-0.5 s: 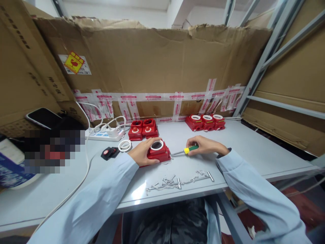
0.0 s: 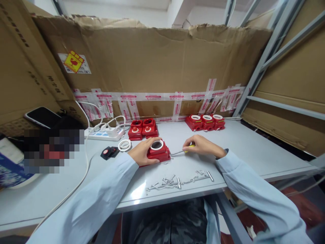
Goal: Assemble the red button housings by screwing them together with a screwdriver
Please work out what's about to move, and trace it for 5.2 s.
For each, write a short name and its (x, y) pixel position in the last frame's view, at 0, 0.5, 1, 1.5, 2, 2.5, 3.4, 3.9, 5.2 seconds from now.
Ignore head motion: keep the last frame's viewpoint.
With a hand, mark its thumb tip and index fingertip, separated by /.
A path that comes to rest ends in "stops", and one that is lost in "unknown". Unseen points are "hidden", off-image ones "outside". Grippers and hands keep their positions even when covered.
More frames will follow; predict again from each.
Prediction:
red button housing with white ring: (159, 151) (158, 151) (149, 139) (152, 146) (154, 147) (148, 149) (148, 149) (148, 149) (162, 152)
green and yellow screwdriver: (187, 148) (186, 150) (186, 150) (170, 152) (181, 152) (177, 151) (204, 159) (217, 166) (191, 127)
long silver screw: hidden hidden hidden (162, 156) (172, 162) (169, 160) (189, 155) hidden hidden
left hand: (158, 161)/(161, 139) (158, 160)/(161, 139) (152, 147)/(152, 127) (153, 153)/(154, 134) (160, 151)/(161, 141) (170, 165)/(166, 164) (192, 160)/(193, 158) (188, 162)/(189, 156) (164, 159)/(164, 140)
right hand: (184, 150)/(185, 151) (185, 157)/(184, 152) (178, 156)/(183, 156) (168, 158)/(165, 155) (179, 157)/(176, 153) (175, 156)/(174, 155) (202, 163)/(201, 162) (208, 171)/(204, 166) (191, 123)/(187, 120)

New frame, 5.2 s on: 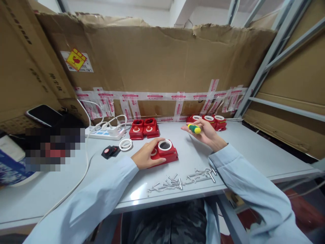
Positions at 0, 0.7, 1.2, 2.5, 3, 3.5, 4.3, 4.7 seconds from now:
green and yellow screwdriver: (193, 128) (192, 132) (190, 140) (191, 130) (186, 131) (186, 139) (189, 137) (193, 126)
right hand: (193, 124)/(188, 121) (190, 128)/(187, 125) (183, 135)/(179, 133) (195, 130)/(189, 122) (186, 130)/(183, 124) (184, 127)/(185, 126) (192, 140)/(186, 137) (185, 126)/(187, 134)

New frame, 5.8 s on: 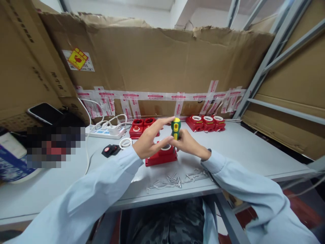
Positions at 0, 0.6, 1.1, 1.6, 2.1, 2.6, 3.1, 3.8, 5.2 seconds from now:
red button housing with white ring: (161, 155) (161, 163) (163, 157) stops
left hand: (171, 139)/(176, 121) (177, 134)/(178, 115) (167, 163)/(170, 136) (165, 162)/(171, 137) (165, 163)/(171, 138) (165, 162)/(170, 138) (165, 162)/(171, 139) stops
right hand: (169, 140)/(176, 143) (171, 131)/(173, 129) (172, 132)/(170, 119) (174, 127)/(174, 127) (174, 134)/(169, 127) (176, 133)/(177, 127) (176, 127)/(176, 124) (176, 130)/(173, 128) (180, 137)/(174, 123)

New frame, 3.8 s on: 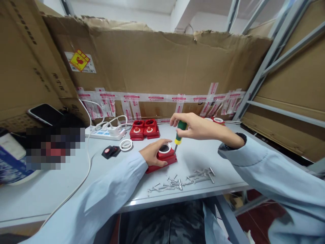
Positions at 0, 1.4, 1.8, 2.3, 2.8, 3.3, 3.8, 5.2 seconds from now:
green and yellow screwdriver: (179, 136) (182, 137) (180, 134) (185, 130) (189, 128) (187, 125) (177, 130) (174, 131)
left hand: (165, 163)/(171, 141) (165, 163)/(172, 142) (165, 163)/(172, 143) (168, 164)/(173, 143) (173, 173)/(171, 171) (169, 162)/(169, 146) (160, 166)/(165, 147) (160, 166)/(166, 148)
right hand: (177, 131)/(174, 129) (181, 139)/(175, 125) (181, 136)/(177, 126) (186, 124)/(183, 113) (186, 117)/(187, 109) (185, 115)/(186, 110) (176, 121)/(177, 120) (168, 118)/(176, 120)

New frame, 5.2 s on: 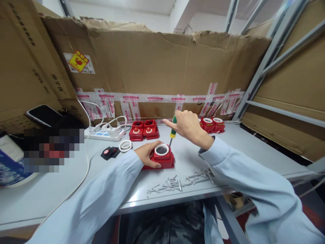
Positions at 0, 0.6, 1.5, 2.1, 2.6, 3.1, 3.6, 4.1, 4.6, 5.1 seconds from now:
right hand: (167, 119)/(175, 120) (168, 125)/(174, 122) (167, 130)/(163, 124) (169, 130)/(167, 127) (171, 127)/(172, 125) (168, 125)/(166, 123) (170, 131)/(165, 118) (173, 132)/(170, 123) (170, 127)/(170, 121) (171, 130)/(168, 118)

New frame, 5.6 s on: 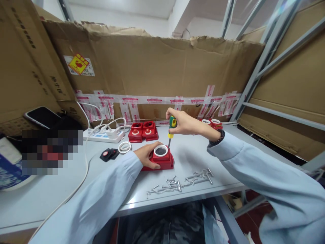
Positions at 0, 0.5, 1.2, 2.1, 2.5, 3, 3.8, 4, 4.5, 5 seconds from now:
red button housing with white ring: (160, 159) (160, 158) (161, 159) (159, 158) (165, 154) stops
green and yellow screwdriver: (171, 131) (176, 125) (177, 135) (175, 130) (166, 136) (169, 139) (163, 145) (165, 146) (167, 143) (166, 143)
left hand: (159, 168)/(164, 149) (159, 168)/(164, 149) (169, 162)/(168, 161) (156, 166)/(160, 144) (163, 166)/(163, 139) (165, 166)/(165, 140) (165, 165)/(165, 144) stops
right hand: (171, 130)/(169, 120) (177, 124)/(174, 113) (179, 133)/(176, 121) (178, 127)/(176, 117) (166, 135)/(165, 125) (168, 139)/(167, 128) (155, 135)/(158, 133) (160, 144)/(157, 137) (166, 140)/(159, 135) (159, 138)/(159, 133)

